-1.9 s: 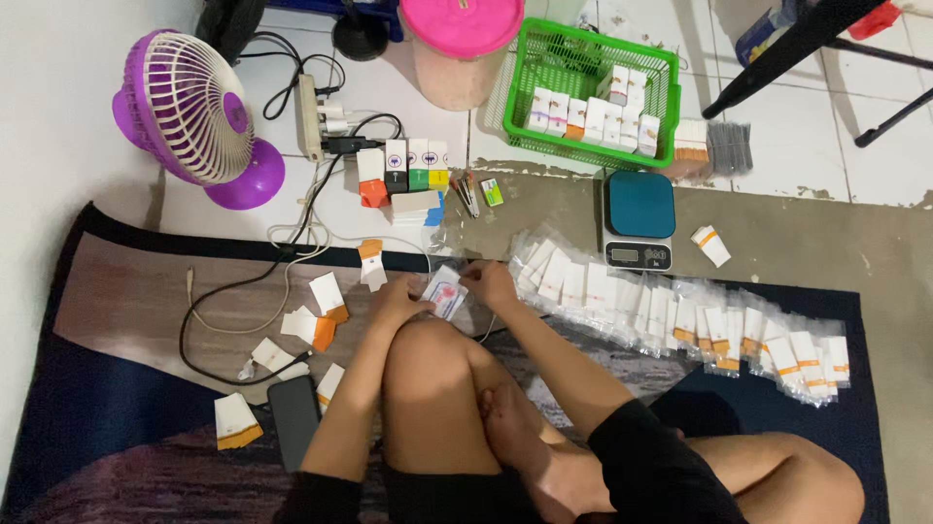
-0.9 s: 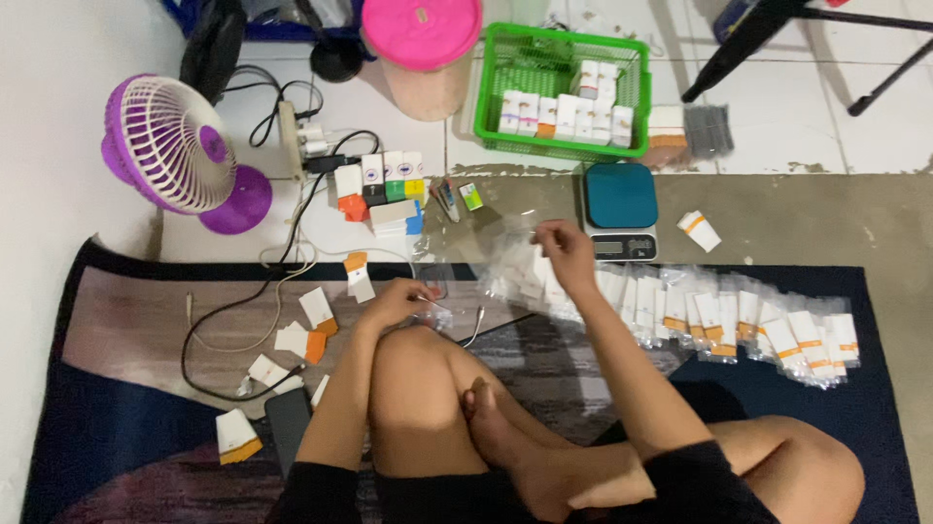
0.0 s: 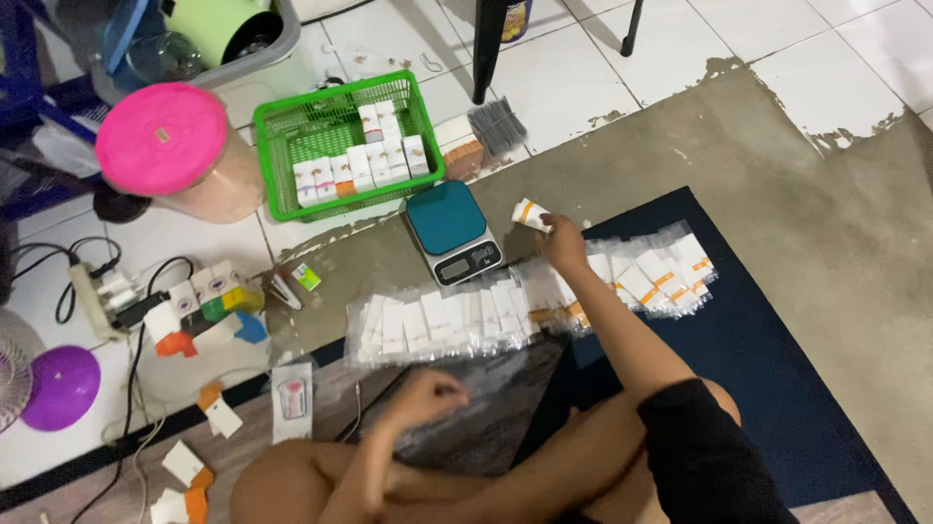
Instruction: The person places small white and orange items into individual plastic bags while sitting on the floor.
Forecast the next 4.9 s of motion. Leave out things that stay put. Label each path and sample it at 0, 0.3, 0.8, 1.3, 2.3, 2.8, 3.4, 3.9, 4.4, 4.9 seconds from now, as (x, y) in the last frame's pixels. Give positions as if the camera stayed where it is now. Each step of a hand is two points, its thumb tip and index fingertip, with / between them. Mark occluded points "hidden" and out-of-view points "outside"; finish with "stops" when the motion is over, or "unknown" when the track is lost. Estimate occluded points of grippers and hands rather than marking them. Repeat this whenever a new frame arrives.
stack of white and orange papers: (534, 217) (533, 212) (538, 215) (531, 251) (471, 385) (471, 385) (471, 386) (469, 383) (468, 382) (460, 379)
left hand: (467, 403)/(465, 398) (471, 414)/(463, 401) (475, 413)/(469, 394) (476, 406)/(470, 380) (458, 400)/(455, 390) (458, 395)/(455, 388) (457, 397)/(455, 393) (456, 392)/(454, 388) (455, 394)/(455, 387) (445, 380)/(439, 376)
right hand: (537, 235)/(542, 217) (533, 225)/(542, 193) (534, 227)/(543, 209) (526, 262)/(531, 248) (483, 392)/(485, 381) (491, 389)/(486, 378) (486, 389)/(485, 380) (487, 387)/(484, 378) (483, 389)/(479, 379) (478, 378)/(479, 369)

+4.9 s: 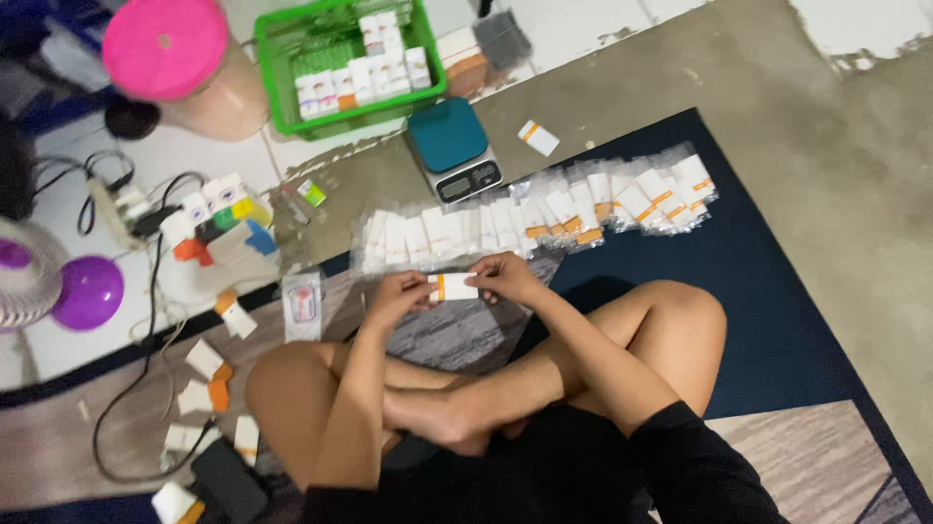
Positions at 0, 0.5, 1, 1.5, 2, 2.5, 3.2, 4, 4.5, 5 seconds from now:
stack of white and orange papers: (452, 287) (443, 262) (443, 250) (442, 252) (442, 251) (442, 251) (441, 251) (442, 247) (454, 286) (472, 286)
stack of white and orange papers: (538, 138) (539, 142) (543, 148) (539, 148) (539, 143) (537, 139) (533, 146) (542, 148) (460, 254) (494, 258)
left hand: (437, 286)/(432, 284) (430, 267)/(429, 268) (427, 256)/(432, 263) (428, 256)/(431, 266) (426, 256)/(429, 266) (427, 256)/(431, 265) (426, 255)/(429, 265) (428, 255)/(431, 257) (447, 270)/(453, 271) (460, 292)/(465, 286)
right hand: (468, 284)/(470, 277) (549, 160)/(550, 144) (536, 148)/(544, 133) (539, 147)/(545, 135) (537, 154)/(550, 142) (535, 148)/(542, 131) (531, 145)/(532, 118) (529, 147)/(536, 129) (459, 274)/(453, 268) (484, 276)/(487, 271)

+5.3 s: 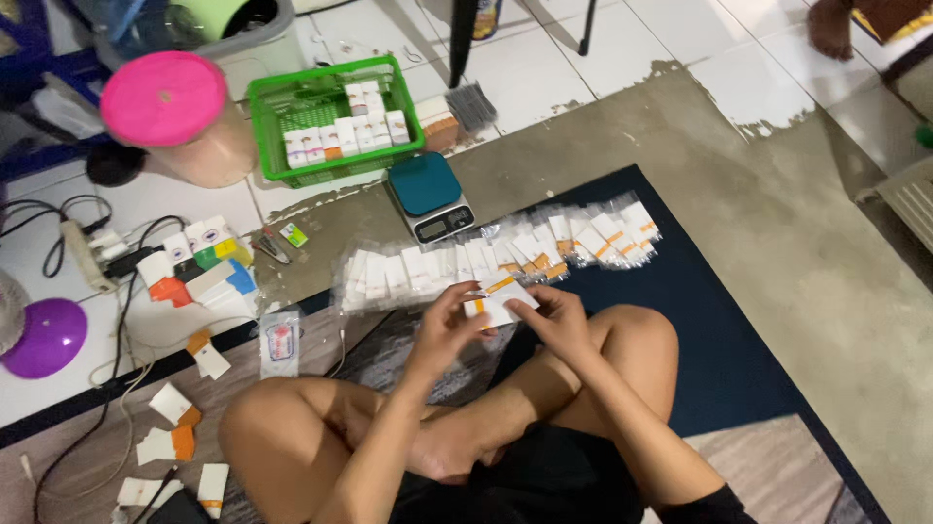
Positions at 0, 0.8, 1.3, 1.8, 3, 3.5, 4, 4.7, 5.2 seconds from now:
stack of white and orange papers: (493, 310) (649, 339) (647, 340) (655, 341) (654, 349) (657, 348) (666, 351) (653, 356) (582, 359)
stack of white and orange papers: (507, 294) (666, 340) (664, 338) (659, 341) (656, 349) (658, 348) (668, 352) (653, 356) (582, 359)
left hand: (489, 317)/(480, 288) (644, 348)/(653, 334) (636, 348)/(638, 333) (632, 346)/(639, 333) (632, 350)/(639, 341) (637, 349)/(645, 340) (644, 352)/(653, 344) (647, 344)/(641, 337) (568, 353)/(569, 347)
right hand: (507, 302)/(510, 300) (669, 347)/(680, 325) (666, 338)/(666, 318) (678, 354)/(682, 343) (661, 359)/(675, 341) (663, 354)/(669, 347) (669, 358)/(675, 352) (660, 361)/(663, 357) (583, 364)/(582, 356)

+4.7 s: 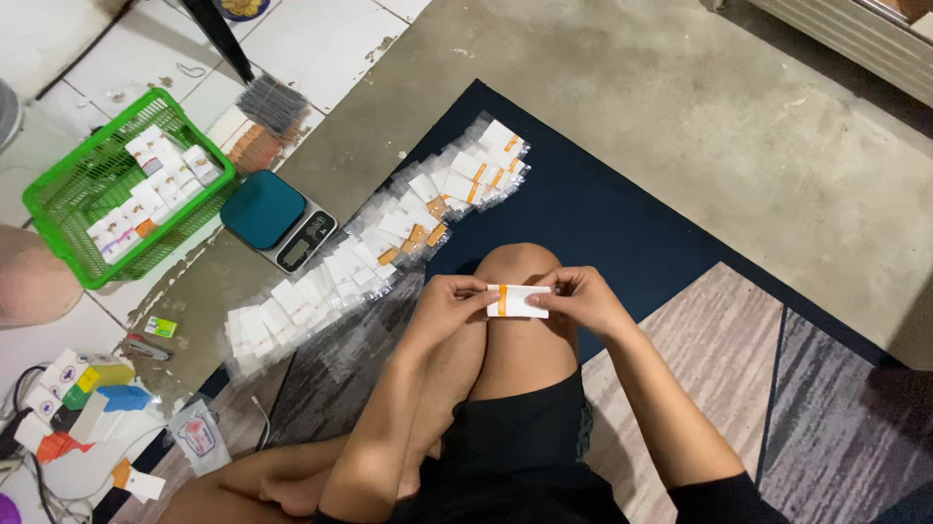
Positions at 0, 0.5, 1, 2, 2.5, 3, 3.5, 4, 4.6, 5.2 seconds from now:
single clear plastic bag: hidden hidden hidden (372, 348) (365, 374) (338, 391) (348, 387) (351, 383) (350, 370) (350, 338)
stack of white and orange papers: (518, 301) (455, 336) (341, 321) (371, 279) (373, 290) (356, 318) (361, 347) (358, 348) (351, 366) (350, 336)
stack of white and orange papers: (518, 301) (455, 336) (341, 321) (371, 279) (373, 290) (356, 318) (361, 347) (358, 348) (351, 366) (350, 336)
left hand: (502, 296)/(499, 289) (431, 342)/(433, 333) (312, 343)/(306, 333) (366, 349)/(362, 347) (338, 340)/(348, 337) (313, 355)/(328, 350) (346, 355)/(343, 348) (352, 345)/(349, 339) (353, 325)/(343, 317) (335, 346)/(341, 347)
right hand: (528, 302)/(531, 296) (460, 338)/(458, 330) (347, 317)/(348, 312) (375, 280)/(379, 279) (383, 290)/(386, 286) (360, 318)/(360, 310) (361, 345)/(363, 340) (357, 330)/(354, 324) (349, 345)/(351, 340) (356, 332)/(352, 326)

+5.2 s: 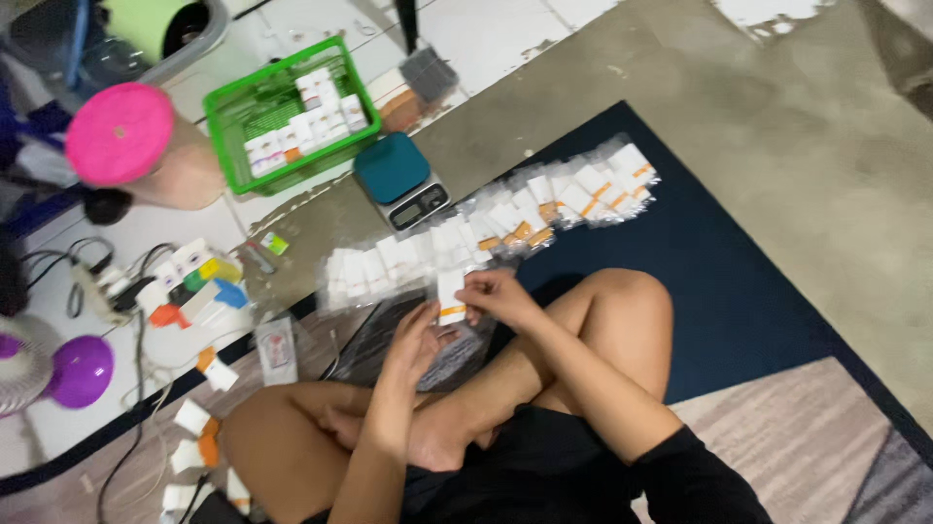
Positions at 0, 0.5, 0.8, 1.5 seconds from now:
single clear plastic bag: (452, 298) (521, 237) (628, 173) (620, 164)
stack of white and orange papers: (452, 297) (521, 237) (628, 173) (620, 164)
stack of white and orange papers: (452, 297) (521, 237) (628, 173) (620, 164)
left hand: (440, 301)/(444, 304) (479, 304)/(476, 290) (537, 371)/(517, 333) (528, 372)/(507, 330)
right hand: (459, 295)/(456, 289) (520, 235)/(525, 230) (635, 184)/(643, 171) (663, 322)/(669, 292)

